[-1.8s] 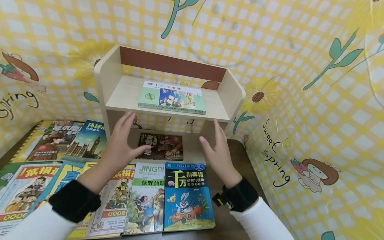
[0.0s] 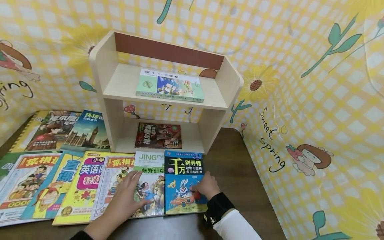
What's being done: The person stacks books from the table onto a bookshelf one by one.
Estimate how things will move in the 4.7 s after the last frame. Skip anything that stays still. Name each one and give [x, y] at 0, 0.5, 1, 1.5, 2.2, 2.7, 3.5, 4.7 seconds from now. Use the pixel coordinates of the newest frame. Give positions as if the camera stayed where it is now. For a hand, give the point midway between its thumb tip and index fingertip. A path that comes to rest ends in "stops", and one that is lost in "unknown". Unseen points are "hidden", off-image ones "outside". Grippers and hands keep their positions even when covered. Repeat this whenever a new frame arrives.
blue book with cartoon rabbit: [185, 182] [184, 182] [186, 182] [185, 181] [167, 197] [163, 191] [159, 188] [155, 156]
left hand: [141, 184] [141, 184] [140, 185] [139, 184] [133, 179] [134, 180] [125, 178] [125, 163]
right hand: [192, 180] [190, 184] [193, 180] [196, 174] [180, 179] [174, 175] [178, 165] [174, 162]

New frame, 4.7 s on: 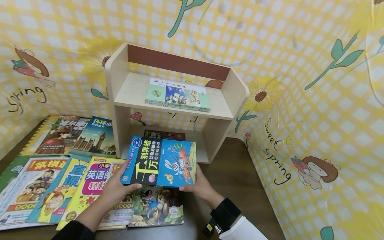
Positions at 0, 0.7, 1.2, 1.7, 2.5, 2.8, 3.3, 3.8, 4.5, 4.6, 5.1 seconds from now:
blue book with cartoon rabbit: [160, 162] [166, 151] [164, 147] [165, 141] [166, 137] [166, 136] [165, 137] [166, 141] stops
white and green JINGDIAN book with lion: [157, 202] [157, 202] [157, 202] [157, 202] [157, 202] [157, 202] [157, 202] [157, 202] [157, 202] [157, 202] [164, 195]
left hand: [131, 169] [140, 157] [139, 155] [141, 152] [143, 148] [143, 146] [135, 145] [119, 159] [127, 187] [130, 189] [136, 193]
right hand: [179, 170] [177, 162] [176, 158] [179, 156] [180, 152] [180, 151] [187, 150] [190, 163] [181, 186] [181, 188] [183, 190]

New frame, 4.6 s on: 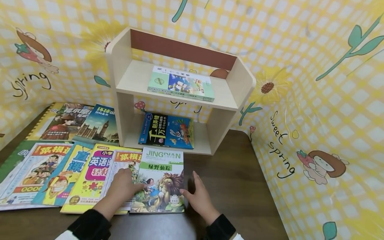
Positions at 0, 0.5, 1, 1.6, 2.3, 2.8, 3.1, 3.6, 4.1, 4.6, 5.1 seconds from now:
white and green JINGDIAN book with lion: [160, 179] [160, 179] [160, 180] [155, 184] [152, 176] [156, 168] [161, 166] [164, 176] [162, 183] [155, 185] [150, 162]
left hand: [132, 178] [138, 182] [139, 183] [138, 176] [135, 170] [137, 164] [133, 160] [130, 158] [130, 166] [122, 169] [115, 163]
right hand: [182, 179] [184, 181] [187, 180] [183, 180] [165, 180] [171, 167] [176, 161] [180, 165] [177, 170] [173, 166] [190, 150]

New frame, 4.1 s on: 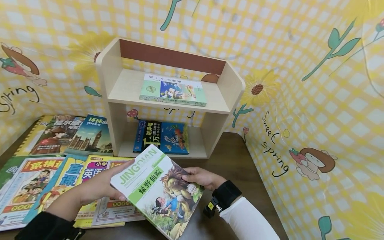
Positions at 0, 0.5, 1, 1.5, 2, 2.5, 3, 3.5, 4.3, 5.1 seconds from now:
white and green JINGDIAN book with lion: [158, 190] [151, 192] [145, 170] [146, 141] [155, 129] [170, 117] [171, 108] [173, 99] [173, 89] [173, 85]
left hand: [125, 175] [117, 179] [109, 173] [107, 159] [111, 141] [132, 122] [137, 113] [139, 102] [145, 92] [147, 87]
right hand: [173, 175] [169, 172] [186, 155] [188, 149] [194, 143] [203, 131] [202, 121] [201, 111] [199, 99] [197, 96]

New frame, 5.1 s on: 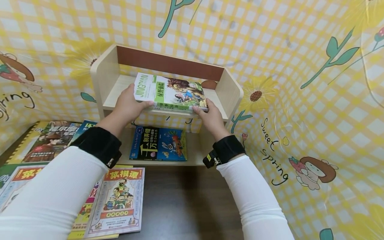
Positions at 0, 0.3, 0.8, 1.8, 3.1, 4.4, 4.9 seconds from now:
lavender book with red title banner and cartoon children: [118, 199] [118, 199] [118, 199] [118, 199] [116, 203] [126, 191] [140, 182]
left hand: [143, 94] [143, 94] [143, 93] [90, 146] [101, 202] [112, 183] [124, 176]
right hand: [194, 102] [194, 102] [194, 102] [177, 159] [156, 188] [148, 183] [153, 176]

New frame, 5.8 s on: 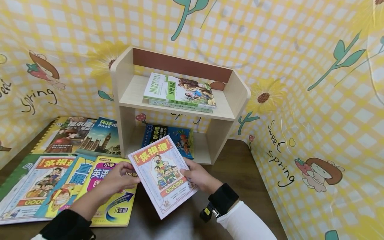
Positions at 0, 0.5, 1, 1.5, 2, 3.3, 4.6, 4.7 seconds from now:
lavender book with red title banner and cartoon children: [163, 175] [165, 185] [165, 186] [162, 185] [155, 171] [160, 157] [166, 158] [166, 158]
left hand: [133, 171] [132, 168] [137, 170] [134, 170] [126, 166] [134, 157] [145, 160] [146, 160]
right hand: [174, 161] [172, 168] [171, 168] [172, 167] [183, 156] [176, 162] stops

